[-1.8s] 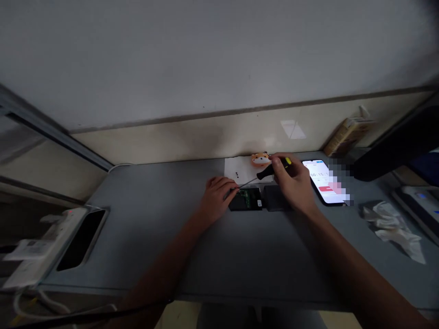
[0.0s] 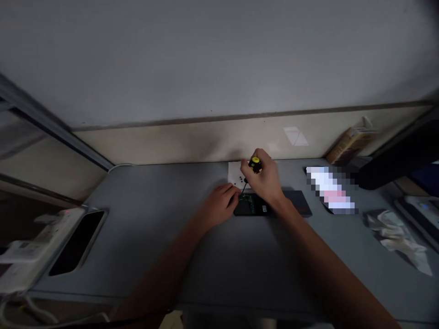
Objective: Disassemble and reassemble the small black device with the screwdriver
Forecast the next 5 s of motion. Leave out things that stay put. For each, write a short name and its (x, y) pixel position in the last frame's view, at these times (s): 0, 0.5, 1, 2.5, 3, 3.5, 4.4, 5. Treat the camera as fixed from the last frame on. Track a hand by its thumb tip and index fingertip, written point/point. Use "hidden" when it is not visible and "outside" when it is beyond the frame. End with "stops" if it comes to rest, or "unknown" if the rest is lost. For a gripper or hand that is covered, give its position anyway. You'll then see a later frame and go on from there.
black and yellow screwdriver: (250, 172) (253, 172) (254, 173) (258, 173) (252, 175) (310, 161) (284, 198) (288, 196)
black device cover: (292, 203) (292, 203) (292, 203) (292, 203) (292, 203) (292, 203) (274, 205) (276, 201)
left hand: (236, 194)/(241, 197) (235, 194)/(242, 197) (236, 194)/(242, 197) (238, 195)/(242, 196) (237, 195)/(241, 197) (240, 202)/(234, 196) (237, 199)/(235, 207) (239, 198)/(239, 199)
right hand: (242, 159)/(254, 168) (265, 149)/(251, 161) (263, 150)/(254, 158) (269, 150)/(257, 161) (257, 153)/(248, 162) (297, 145)/(287, 152) (273, 214)/(268, 201) (276, 211)/(270, 196)

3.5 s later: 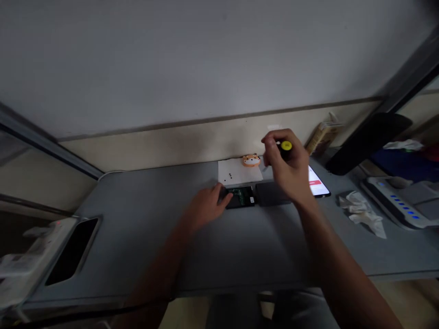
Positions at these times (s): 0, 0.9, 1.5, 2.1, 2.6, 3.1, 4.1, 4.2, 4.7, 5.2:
black and yellow screwdriver: (278, 152) (267, 187) (271, 186) (279, 184) (285, 177) (276, 173) (269, 181) (268, 180) (273, 177) (270, 180)
black device cover: (272, 194) (258, 194) (260, 191) (269, 189) (273, 194) stops
left hand: (230, 195)/(224, 191) (228, 193)/(225, 201) (229, 192)/(229, 193) (234, 199)/(237, 193) (242, 210)/(238, 191) (252, 207)/(249, 189) (253, 206)/(249, 189) (253, 206)/(249, 189) (230, 192)/(234, 193) (234, 192)/(237, 189)
right hand: (265, 139)/(261, 146) (257, 202)/(254, 191) (260, 199)/(256, 188) (269, 197)/(264, 186) (273, 183)/(272, 180) (275, 159)/(273, 171) (262, 173)/(264, 181) (262, 173)/(265, 182) (272, 164)/(270, 175) (267, 170)/(267, 179)

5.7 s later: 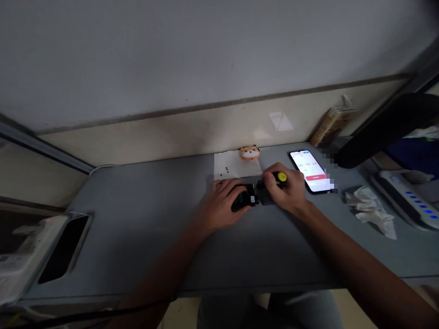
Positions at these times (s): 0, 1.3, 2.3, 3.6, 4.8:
black and yellow screwdriver: (268, 182) (276, 180) (267, 179) (261, 170) (272, 169)
left hand: (248, 205)/(247, 193) (245, 196)/(244, 191) (248, 203)/(247, 188) stops
right hand: (263, 173)/(265, 183) (277, 165)/(273, 179) (263, 167)/(266, 178) (270, 152)/(262, 161) (273, 149)/(267, 160)

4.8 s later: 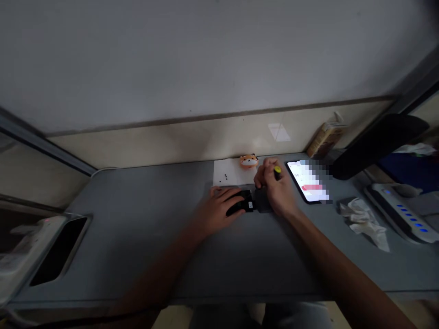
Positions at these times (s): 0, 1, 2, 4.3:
black and yellow screwdriver: (268, 177) (264, 172) (250, 178) (243, 180)
left hand: (243, 208)/(245, 200) (243, 209)/(245, 200) (220, 189)/(226, 189) unknown
right hand: (269, 159)/(264, 168) (276, 160)/(262, 172) (253, 172)/(249, 173) (244, 160)/(245, 173)

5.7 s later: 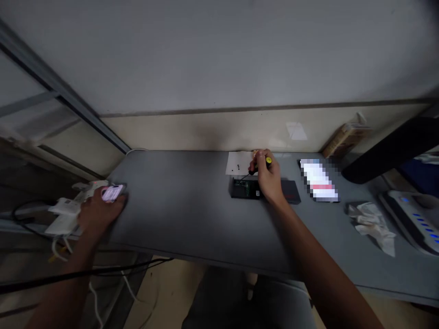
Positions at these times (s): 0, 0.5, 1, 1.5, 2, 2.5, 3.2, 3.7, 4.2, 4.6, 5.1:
black and yellow screwdriver: (255, 168) (251, 165) (254, 164) (248, 163) (286, 164) (289, 186) (269, 174) (267, 161) (266, 162) (269, 164) (265, 166)
black device body with circuit board: (246, 189) (246, 189) (244, 187) (244, 188) (243, 188) (243, 189) (248, 193) (250, 193) (250, 185) (246, 181) (246, 177)
black device cover: (286, 192) (286, 192) (286, 192) (286, 192) (286, 192) (275, 185) (250, 185) (253, 187) (251, 181) (248, 174) (248, 171)
right hand: (259, 150)/(255, 163) (263, 148)/(248, 158) (263, 150)/(253, 154) (253, 153)/(246, 157) (270, 166)/(269, 161) (273, 193)/(268, 180) (251, 172)/(248, 168) (272, 148)/(264, 163) (273, 149)/(263, 161) (279, 147)/(269, 161) (273, 149)/(266, 164)

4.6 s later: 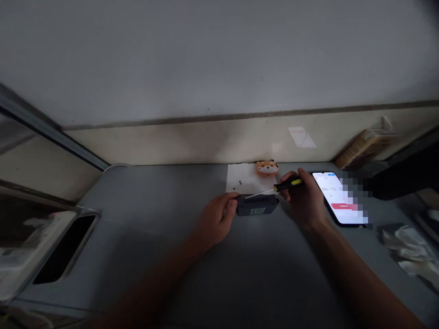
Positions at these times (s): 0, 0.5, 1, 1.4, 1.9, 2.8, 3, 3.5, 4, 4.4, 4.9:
black and yellow screwdriver: (283, 186) (279, 188) (271, 182) (263, 185) (285, 181) (297, 185) (298, 185) (274, 179) (281, 179) (285, 177) (290, 178)
black device cover: (257, 198) (258, 198) (255, 198) (249, 199) (257, 203) (263, 208) (261, 206) (258, 201) (252, 201) (254, 196) (259, 199)
left hand: (234, 201)/(241, 199) (237, 208)/(244, 205) (235, 208)/(241, 208) (231, 204)/(233, 209) (241, 207)/(250, 203) (253, 209)/(264, 203) (252, 210)/(263, 205) (250, 212)/(265, 208) (239, 209)/(246, 200) (242, 202)/(242, 197) (248, 234)/(251, 202)
right hand: (296, 164)/(283, 181) (289, 167)/(279, 185) (281, 169)/(270, 180) (272, 173)/(261, 183) (299, 163)/(285, 177) (305, 163)/(296, 181) (309, 161)/(298, 180) (287, 167)/(270, 178) (297, 163)/(279, 176) (302, 161)/(287, 173) (307, 160)/(292, 175)

